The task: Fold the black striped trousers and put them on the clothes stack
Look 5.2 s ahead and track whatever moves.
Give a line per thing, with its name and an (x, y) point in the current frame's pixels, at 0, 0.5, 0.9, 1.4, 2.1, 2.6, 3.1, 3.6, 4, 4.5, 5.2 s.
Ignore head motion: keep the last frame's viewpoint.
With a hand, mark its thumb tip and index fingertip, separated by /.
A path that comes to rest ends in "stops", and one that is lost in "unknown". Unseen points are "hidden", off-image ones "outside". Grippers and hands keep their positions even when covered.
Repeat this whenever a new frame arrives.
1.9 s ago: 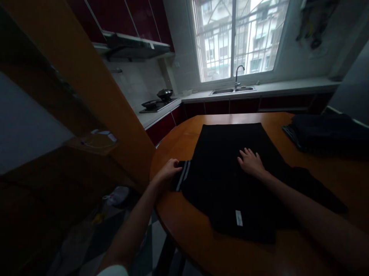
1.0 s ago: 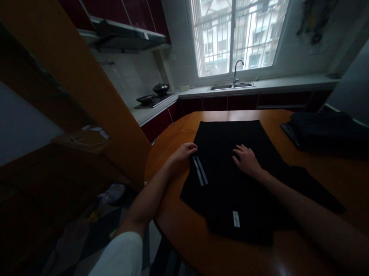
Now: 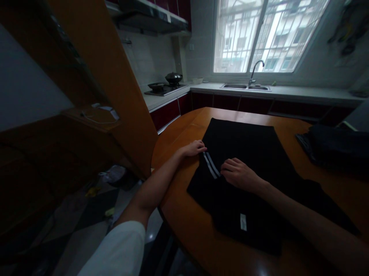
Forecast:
black garment with grey stripes: (245, 173) (247, 172) (247, 172) (248, 173) (250, 173) (255, 174) (251, 172) (248, 173) (246, 171) stops
left hand: (206, 149)/(204, 152) (201, 150)/(199, 152) (204, 155)/(202, 152) (207, 151)/(209, 148) (216, 168)/(220, 156) (206, 195)/(218, 182) (208, 160)/(211, 152) (215, 151)/(217, 144) (211, 154)/(214, 146) (212, 154)/(215, 146) (215, 152)/(220, 146)
right hand: (225, 175)/(222, 176) (225, 179)/(222, 181) (225, 175)/(221, 177) (226, 179)/(217, 178) (230, 173)/(219, 172) (229, 171)/(219, 171) (224, 174)/(215, 170) (225, 174)/(216, 170) (226, 173)/(217, 169) (191, 197)/(191, 174) (253, 177)/(241, 170)

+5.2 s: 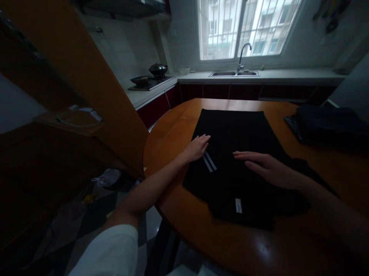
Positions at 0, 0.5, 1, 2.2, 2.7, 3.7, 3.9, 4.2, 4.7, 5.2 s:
left hand: (207, 143)/(211, 137) (216, 157)/(218, 147) (213, 151)/(214, 143) (275, 183)/(280, 180) (249, 160)/(260, 166) (253, 156)/(262, 158) (254, 162)/(264, 157) (253, 161)/(262, 156) (251, 157)/(262, 154) (243, 130)/(250, 125)
right hand: (245, 164)/(233, 158) (300, 158)/(300, 155) (298, 170)/(299, 158) (280, 148)/(273, 148) (274, 148)/(272, 148) (283, 145)/(272, 141) (263, 153)/(262, 142) (265, 171)/(262, 155) (286, 182)/(272, 173) (276, 143)/(268, 143)

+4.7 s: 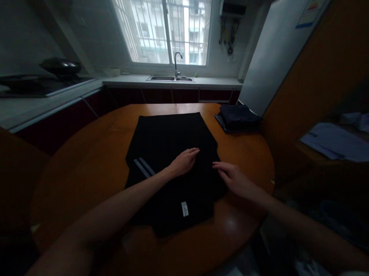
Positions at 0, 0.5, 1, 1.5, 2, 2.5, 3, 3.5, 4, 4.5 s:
left hand: (194, 157)/(202, 152) (178, 135)/(183, 129) (187, 167)/(195, 163) (191, 167)/(193, 170) (174, 134)/(180, 135) (164, 145)/(169, 142) (156, 154)/(157, 147) (132, 147)/(132, 153) (132, 150)/(130, 160) (137, 149)/(135, 153)
right hand: (219, 171)/(210, 167) (211, 140)/(206, 140) (212, 141)/(210, 142) (211, 142)/(210, 144) (195, 156)/(193, 146) (196, 154)/(194, 144) (204, 146)/(207, 140) (215, 137)/(214, 144) (217, 138)/(218, 143) (219, 138)/(217, 140)

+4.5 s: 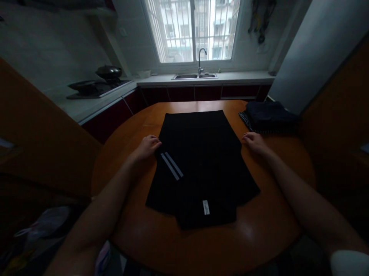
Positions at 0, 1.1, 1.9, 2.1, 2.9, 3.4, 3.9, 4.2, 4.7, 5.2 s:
left hand: (163, 143)/(161, 147) (167, 142)/(168, 137) (188, 251)/(203, 201) (192, 239)/(201, 196) (183, 191)/(186, 183) (182, 188)/(189, 178) (204, 207)/(205, 180) (195, 206)/(196, 180) (202, 200)/(204, 175) (179, 203)/(182, 179)
right hand: (243, 137)/(241, 139) (238, 137)/(237, 132) (230, 237)/(212, 198) (226, 227)/(212, 196) (224, 182)/(220, 175) (224, 177)/(222, 172) (214, 201)/(207, 179) (222, 198)/(216, 175) (212, 198)/(208, 175) (233, 200)/(230, 174)

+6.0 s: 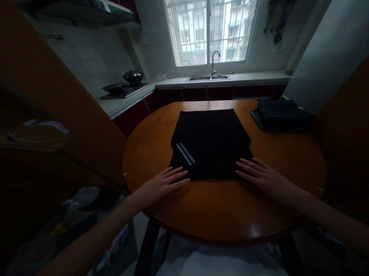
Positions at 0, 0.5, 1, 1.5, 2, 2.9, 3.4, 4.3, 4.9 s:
black garment with grey stripes: (210, 144) (211, 144) (211, 145) (210, 145) (211, 149) (209, 141) (209, 140) (208, 138) (209, 136)
left hand: (174, 185)/(190, 182) (169, 180)/(181, 177) (171, 182)/(182, 179) (170, 181)/(180, 177) (165, 184)/(175, 182) (180, 136)/(179, 138) (181, 134)/(180, 136) (200, 144)/(199, 135) (174, 162)/(184, 155)
right hand: (254, 178)/(236, 173) (261, 176)/(248, 174) (261, 177)/(250, 175) (261, 176)/(252, 174) (267, 181)/(257, 180) (239, 133)/(242, 135) (235, 131)/(238, 133) (215, 140)/(217, 133) (242, 157)/(233, 150)

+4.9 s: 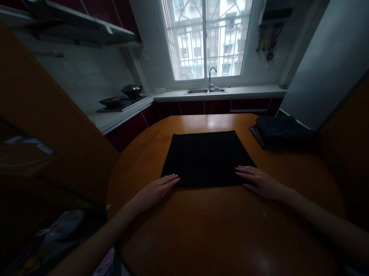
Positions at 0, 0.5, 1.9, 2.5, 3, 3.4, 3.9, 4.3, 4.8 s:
black garment with grey stripes: (208, 158) (208, 175) (208, 174) (209, 175) (208, 171) (209, 177) (210, 188) stops
left hand: (169, 190)/(180, 180) (161, 213)/(173, 204) (172, 149)/(168, 146) (172, 144)/(170, 143) (167, 140)/(166, 138) (153, 152)/(152, 150) (146, 201)/(151, 199) (146, 208)/(151, 208) (184, 171)/(190, 163)
right hand: (245, 183)/(235, 174) (257, 203)/(245, 197) (236, 143)/(240, 141) (237, 138)/(238, 138) (241, 136)/(244, 136) (264, 149)/(263, 147) (276, 195)/(271, 195) (277, 201)/(273, 203) (235, 164)/(228, 158)

